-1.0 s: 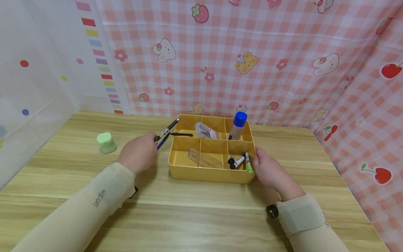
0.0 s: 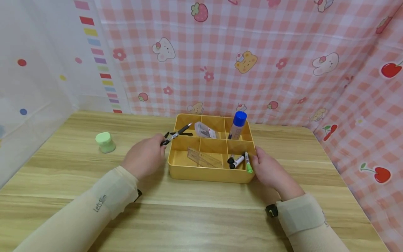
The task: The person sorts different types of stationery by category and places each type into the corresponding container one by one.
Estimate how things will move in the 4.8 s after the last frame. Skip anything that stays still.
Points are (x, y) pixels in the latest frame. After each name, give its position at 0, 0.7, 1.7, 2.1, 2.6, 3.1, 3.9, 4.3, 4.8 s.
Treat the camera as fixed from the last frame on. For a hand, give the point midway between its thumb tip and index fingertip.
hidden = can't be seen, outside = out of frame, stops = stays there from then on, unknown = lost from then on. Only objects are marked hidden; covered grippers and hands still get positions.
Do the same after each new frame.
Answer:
black pen with white label: (176, 134) (179, 138) (181, 142) (181, 142) (180, 140) (182, 141) (186, 143) (192, 144) (197, 150)
left hand: (165, 145) (167, 146) (170, 144) (170, 145) (171, 149) (170, 148) (172, 142) (180, 141) (185, 146)

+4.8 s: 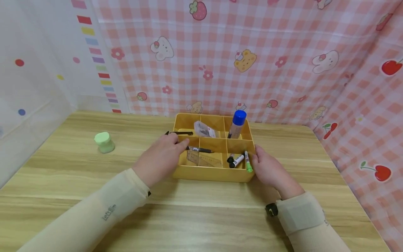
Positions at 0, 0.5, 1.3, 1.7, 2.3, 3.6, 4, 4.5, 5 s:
black pen with white label: (196, 149) (202, 150) (202, 149) (203, 153) (204, 152) (201, 146) (203, 147) (207, 149) (207, 155)
left hand: (184, 145) (189, 146) (190, 144) (194, 149) (197, 148) (190, 144) (190, 145) (192, 146) (199, 152)

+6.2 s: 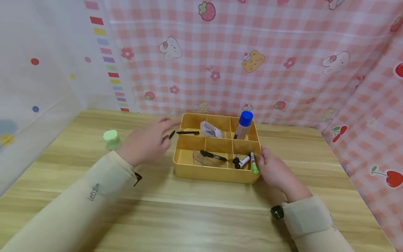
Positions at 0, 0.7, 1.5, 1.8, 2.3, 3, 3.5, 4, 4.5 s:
light green pencil sharpener: (113, 139) (119, 141) (118, 134) (134, 127) (184, 130) (204, 137) (212, 143) (214, 145) (214, 145)
left hand: (174, 129) (121, 133) (121, 129) (137, 123) (188, 128) (208, 136) (215, 142) stops

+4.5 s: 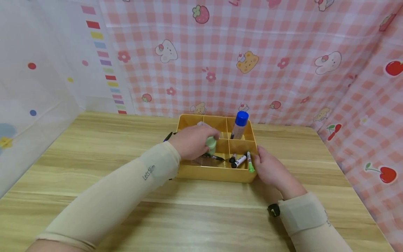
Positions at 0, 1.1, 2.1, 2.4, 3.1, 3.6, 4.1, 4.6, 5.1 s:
blue pen with black grip: (167, 139) (167, 139) (167, 139) (167, 139) (158, 144) (158, 145) (158, 139) (160, 134) (163, 133)
left hand: (214, 143) (210, 143) (155, 116) (158, 125) (159, 151) (156, 151) (155, 149) (158, 144) (160, 144)

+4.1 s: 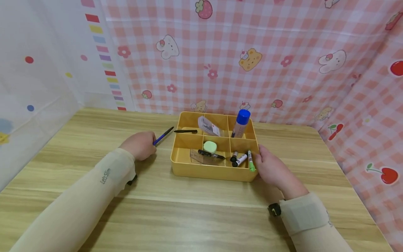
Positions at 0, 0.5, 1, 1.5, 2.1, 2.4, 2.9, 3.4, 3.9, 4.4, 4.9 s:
blue pen with black grip: (160, 139) (162, 134) (165, 133) (165, 135) (166, 135) (166, 135) (166, 136) (166, 135) (166, 133) (168, 123) (186, 126)
left hand: (156, 147) (158, 142) (160, 142) (161, 143) (161, 143) (161, 143) (162, 143) (162, 144) (162, 142) (163, 135) (178, 135)

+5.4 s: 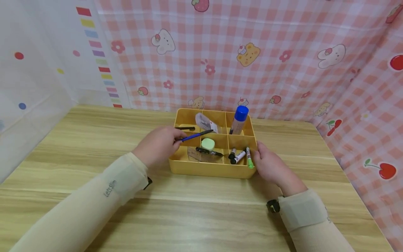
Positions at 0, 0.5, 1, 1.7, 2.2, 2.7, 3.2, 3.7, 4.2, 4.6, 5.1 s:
blue pen with black grip: (193, 137) (199, 137) (203, 137) (198, 134) (199, 136) (206, 141) (208, 139) (211, 139) (214, 144) stops
left hand: (185, 140) (190, 141) (195, 139) (190, 136) (190, 136) (197, 138) (199, 137) (203, 131) (209, 133) (198, 125) (178, 133)

